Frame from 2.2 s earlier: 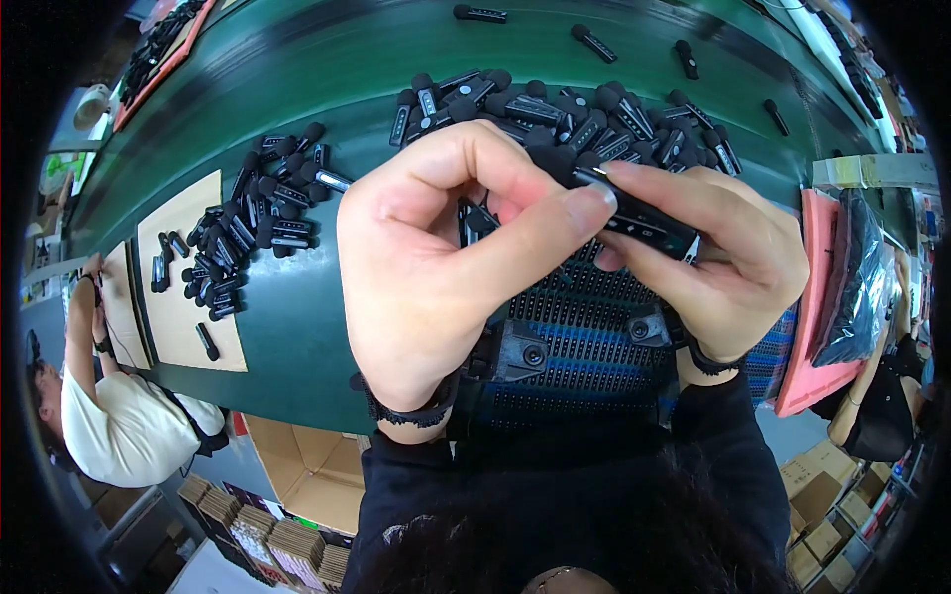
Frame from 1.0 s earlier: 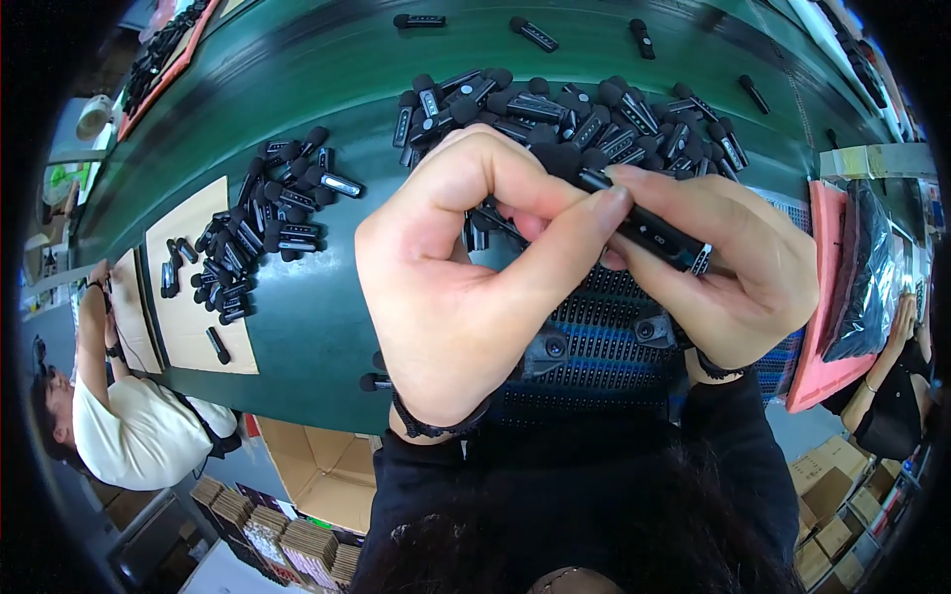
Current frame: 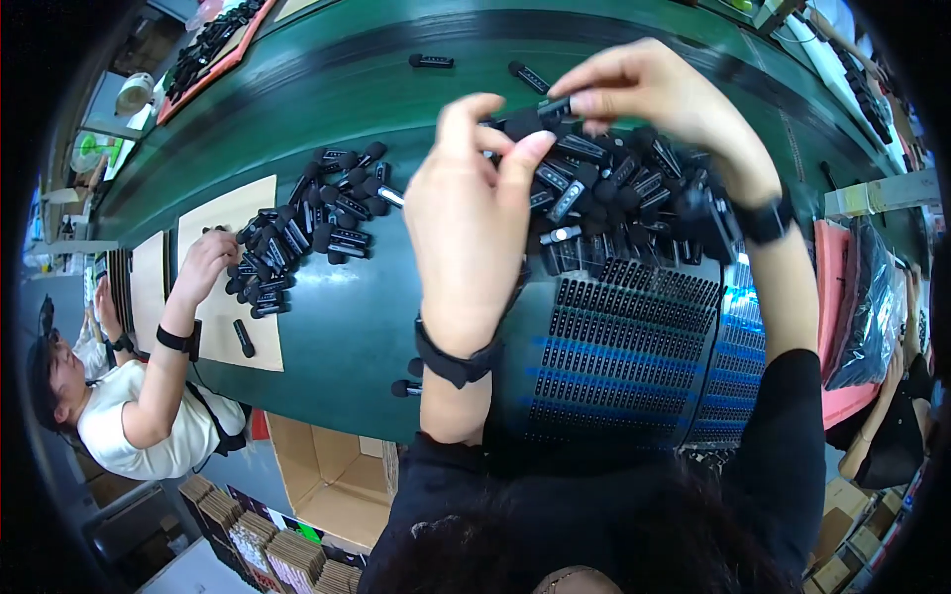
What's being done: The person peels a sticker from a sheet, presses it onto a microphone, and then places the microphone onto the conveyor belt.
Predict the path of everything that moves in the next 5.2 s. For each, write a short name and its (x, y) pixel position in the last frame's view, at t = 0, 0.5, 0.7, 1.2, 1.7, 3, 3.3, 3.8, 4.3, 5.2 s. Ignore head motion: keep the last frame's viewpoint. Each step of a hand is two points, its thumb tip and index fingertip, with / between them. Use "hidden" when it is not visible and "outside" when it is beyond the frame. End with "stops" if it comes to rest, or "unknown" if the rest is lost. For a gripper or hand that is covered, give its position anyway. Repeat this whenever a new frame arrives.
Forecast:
black mini microphone: (544, 114) (539, 99) stops
black mini microphone: (529, 77) (529, 77) (488, 36) (611, 200) (639, 222) (488, 147) (522, 89) (307, 121) stops
black mini microphone: (470, 71) (470, 71) (470, 71) (470, 71) (470, 71) (470, 71) (470, 71) (446, 47) (565, 180) (638, 231)
black strip sticker: hidden hidden hidden (635, 230) (656, 242) hidden hidden hidden hidden hidden
black strip sticker: hidden hidden hidden hidden hidden hidden hidden (349, 206) (582, 227) (642, 245)
left hand: (529, 150)/(508, 131) (412, 165)/(387, 136) (424, 181)/(396, 147) (594, 238)/(515, 156) (610, 240)/(540, 158) (511, 138)/(488, 114) (372, 139)/(342, 120) (393, 174)/(367, 141) (532, 237)/(473, 189) (608, 244)/(564, 206)
right hand: (575, 104)/(554, 90) (502, 84)/(522, 72) (498, 58)/(519, 52) (625, 228)/(620, 177) (646, 260)/(645, 201) (564, 109)/(546, 96) (506, 68)/(530, 67) (466, 62)/(487, 67) (611, 185)/(602, 130) (625, 259)/(625, 205)

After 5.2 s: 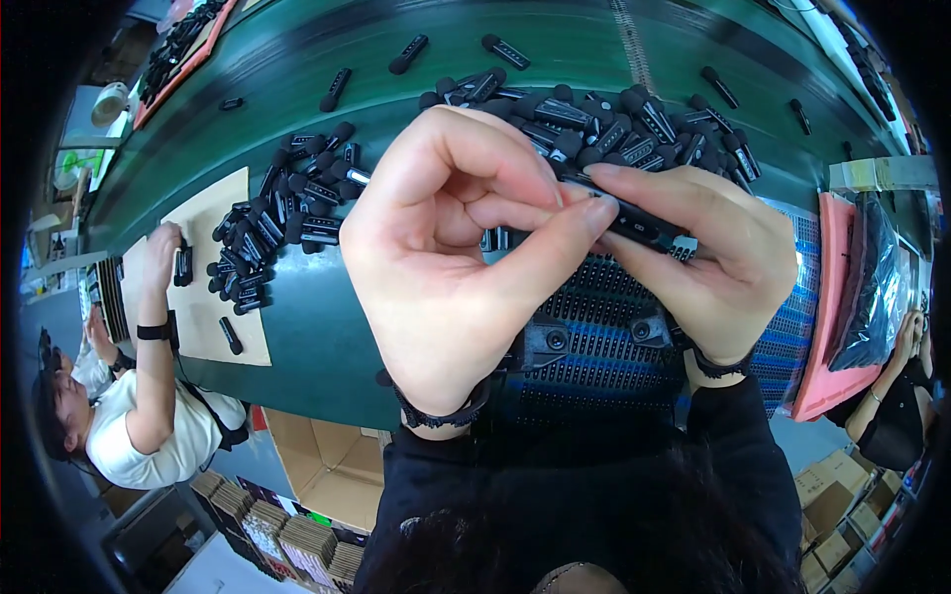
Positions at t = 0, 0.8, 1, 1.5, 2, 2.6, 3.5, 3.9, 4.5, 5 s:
black mini microphone: (627, 215) (543, 174) (544, 93) hidden hidden hidden (515, 100) stops
black mini microphone: (505, 52) (505, 52) (505, 52) (505, 52) (505, 52) (263, 59) (656, 224) (650, 254) (621, 281) (661, 255)
left hand: (593, 226)/(534, 182) (566, 148)/(549, 127) (494, 104)/(479, 82) (508, 96)/(493, 83) (465, 153)/(456, 121) (363, 264)/(334, 194) (608, 262)/(610, 254) (609, 270)/(606, 267) (613, 336)/(616, 332) (641, 407)/(650, 402)
right hand: (616, 239)/(615, 177) (629, 167)/(587, 124) (611, 79)/(570, 52) (514, 38)/(514, 26) (474, 108)/(481, 96) (361, 63)/(399, 46) (662, 224)/(646, 231) (643, 234)/(625, 244) (618, 279)/(614, 274) (637, 257)/(648, 238)

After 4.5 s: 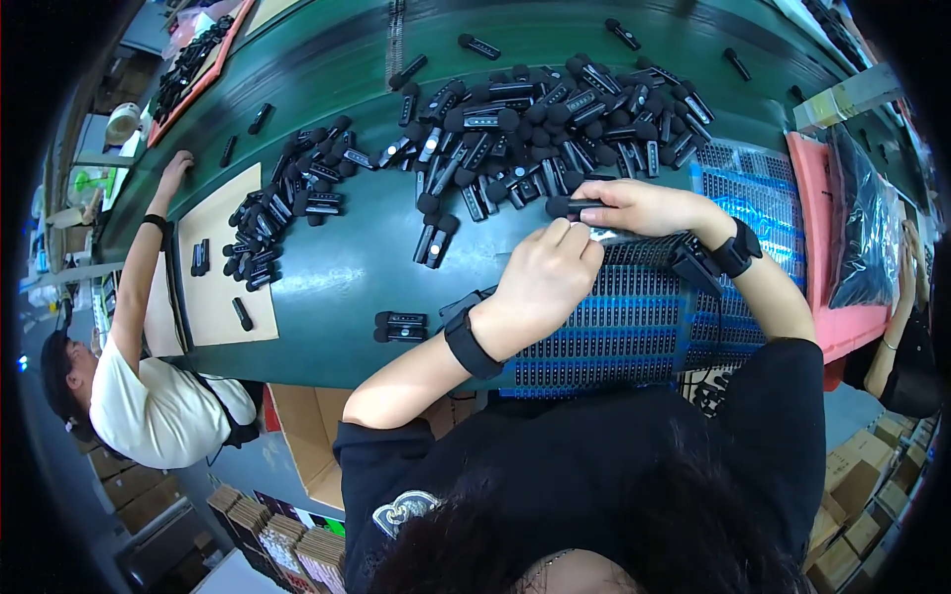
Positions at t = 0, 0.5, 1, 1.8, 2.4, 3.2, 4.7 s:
black mini microphone: (576, 206) (604, 174) (435, 6) (582, 87) (680, 162) (687, 175) outside
black mini microphone: (480, 46) (480, 46) (480, 46) (462, 86) (478, 69) (461, 58) (414, 42)
black strip sticker: hidden hidden (346, 125) (453, 76) (523, 97) (531, 94) (449, 37)
black strip sticker: hidden hidden (324, 80) (368, 34) (428, 30) (442, 33) (312, 69)
black strip sticker: hidden hidden (273, 60) (263, 34) (307, 14) (317, 16) (227, 77)
left hand: (581, 263)/(582, 258) (611, 317)/(618, 308) (330, 140)/(255, 93) (419, 98)/(267, 68) (479, 101)/(303, 42) (498, 101)/(296, 44) (335, 91)/(237, 93)
right hand: (583, 218)/(582, 219) (594, 192)/(603, 175) (449, 50)/(472, 30) (497, 108)/(485, 60) (538, 148)/(540, 88) (539, 140)/(538, 87) (455, 30)/(453, 31)

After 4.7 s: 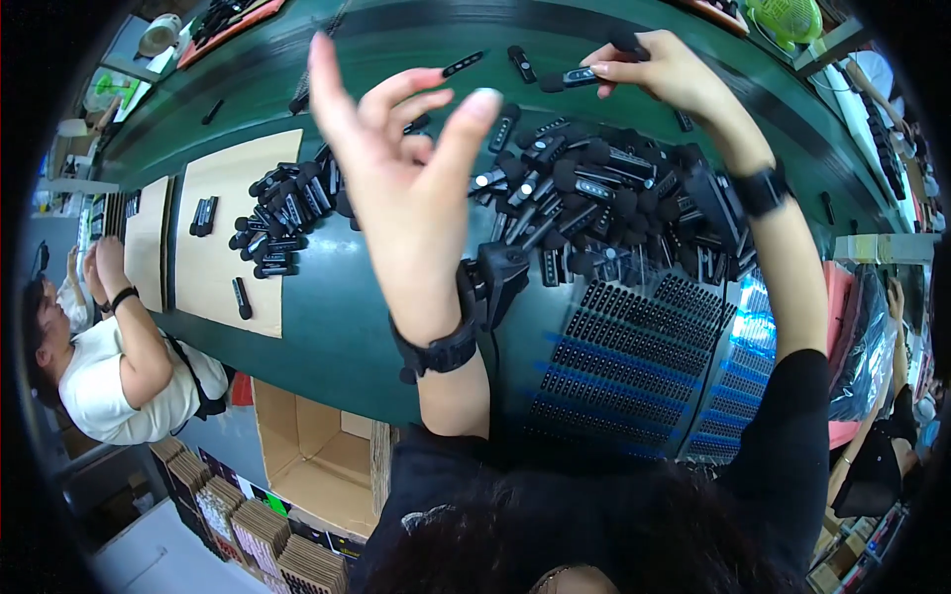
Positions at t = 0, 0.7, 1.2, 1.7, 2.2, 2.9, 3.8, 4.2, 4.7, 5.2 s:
black mini microphone: (630, 45) (504, 14) (782, 237) (783, 311) (775, 316) (755, 277) (523, 39) (496, 16) (748, 237) (764, 292)
black mini microphone: (572, 79) (388, 68) stops
black mini microphone: (522, 64) (487, 22) (768, 201) (734, 223) (728, 227) (706, 211) (351, 81) stops
black mini microphone: (682, 119) (682, 119) (682, 119) (682, 119) (682, 119) (682, 119) (682, 119) (481, 22) (636, 182) (664, 214)
black strip sticker: (462, 64) (421, 117) (698, 240) (726, 250) (724, 250) (699, 220) hidden hidden hidden hidden
black strip sticker: hidden hidden hidden hidden hidden hidden (440, 136) (440, 140) (674, 226) (697, 233)
black strip sticker: (336, 21) (296, 59) (525, 17) (590, 39) (593, 45) (641, 59) (401, 70) (413, 86) (541, 26) (571, 37)
left hand: (485, 109)/(337, 48) (401, 136)/(286, 89) (638, 225)/(508, 57) (667, 236)/(574, 77) (664, 235)/(603, 84) (662, 210)/(626, 83) (424, 138)/(375, 89) (423, 155)/(367, 96) (628, 225)/(474, 37) (654, 223)/(523, 46)
right hand: (593, 72)/(585, 69) (500, 39)/(517, 29) (708, 211)/(715, 167) (713, 282)/(736, 220) (697, 295)/(728, 229) (700, 231)/(713, 198) (518, 61)/(540, 49) (492, 47)/(508, 37) (663, 218)/(682, 168) (674, 252)/(702, 197)

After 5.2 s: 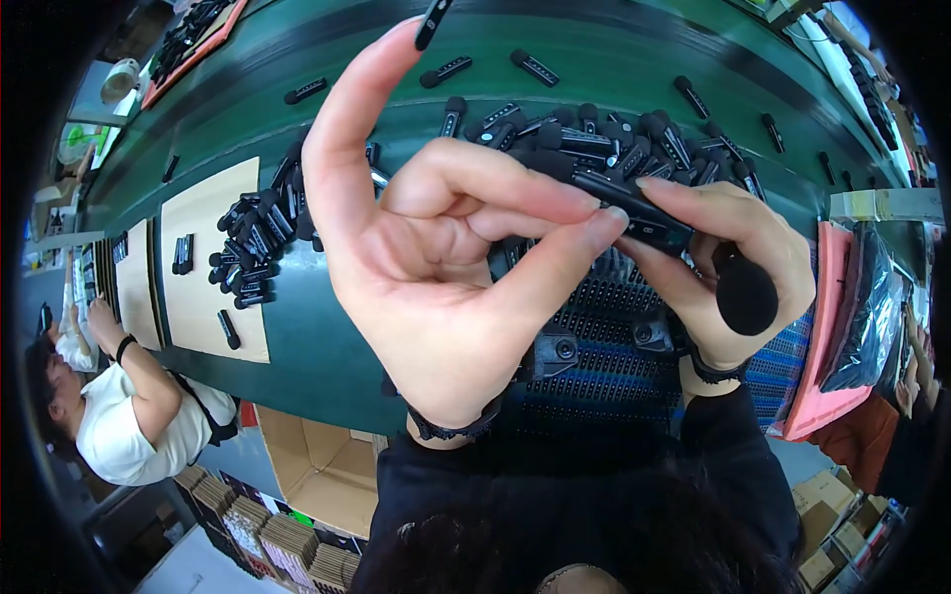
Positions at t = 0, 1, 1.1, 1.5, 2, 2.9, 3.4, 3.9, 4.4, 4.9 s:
black mini microphone: (741, 288) (712, 269) (748, 270) (751, 261) (581, 98) (380, 35) (706, 229) (755, 286) (753, 296) (722, 232)
black mini microphone: (617, 200) (585, 194) (601, 202) (601, 206) (410, 155) (351, 89) stops
black mini microphone: (535, 67) (535, 67) (535, 67) (535, 67) (535, 67) (349, 57) (513, 200) (622, 206) (632, 215) (593, 197)
black strip sticker: (432, 22) (525, 32) (519, 33) (572, 37) (460, 92) (304, 219) (594, 226) (646, 233) (657, 233) (625, 202)
left hand: (587, 223)/(384, 50) (582, 199)/(521, 36) (563, 192)/(498, 49) (597, 210)/(542, 61) (480, 142)/(387, 71) (283, 230)/(264, 227) (525, 218)/(502, 233) (588, 217)/(563, 231) (601, 211)/(578, 224) (593, 198)/(562, 188)
right hand: (629, 246)/(651, 180) (627, 233)/(630, 176) (640, 240)/(651, 182) (646, 237)/(654, 174) (516, 117)/(514, 87) (386, 66)/(397, 41) (600, 221)/(620, 163) (627, 255)/(669, 200) (625, 251)/(666, 198) (624, 217)/(640, 170)

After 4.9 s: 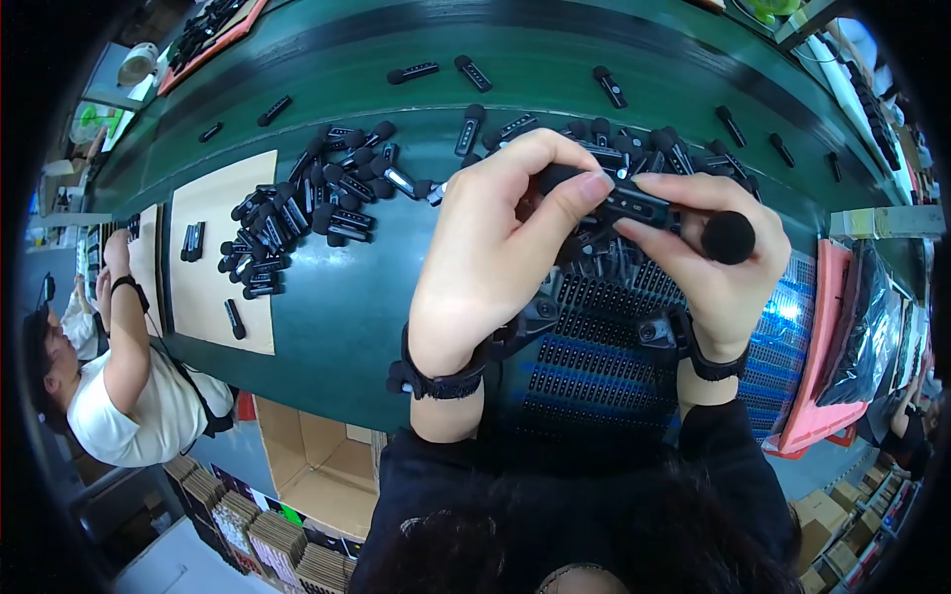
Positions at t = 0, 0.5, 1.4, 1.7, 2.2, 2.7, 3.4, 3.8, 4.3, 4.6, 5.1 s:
black mini microphone: (725, 238) (730, 161) (764, 265) (745, 259) (737, 268) hidden hidden hidden hidden hidden hidden
black mini microphone: (612, 198) (628, 143) (736, 271) (727, 272) hidden hidden hidden hidden hidden hidden hidden
black mini microphone: (609, 86) (609, 86) (609, 86) (609, 86) (609, 86) (609, 86) (609, 86) (609, 86) (609, 86) (553, 61) (641, 230)
black strip sticker: hidden hidden hidden hidden hidden hidden hidden hidden (559, 75) (528, 69) (298, 8)
black strip sticker: hidden hidden hidden hidden hidden hidden hidden hidden (569, 198) (577, 209) (564, 98)
left hand: (606, 204)/(577, 193) (543, 128)/(532, 100) (551, 71)/(525, 74) (735, 180)/(716, 152) (730, 235)/(738, 216) (650, 258)/(658, 249) (665, 291)/(675, 282) (675, 319)/(682, 317) (558, 226)/(527, 114) (531, 240)/(476, 98) (582, 278)/(304, 72)
right hand: (636, 222)/(652, 179) (683, 157)/(670, 133) (746, 269)/(739, 260) (734, 268)/(737, 246) (749, 281)/(752, 260) (689, 248)/(684, 233) (668, 278)/(660, 269) (667, 265)/(665, 256) (568, 77)/(599, 79) (523, 74)/(552, 75) (637, 237)/(634, 177)

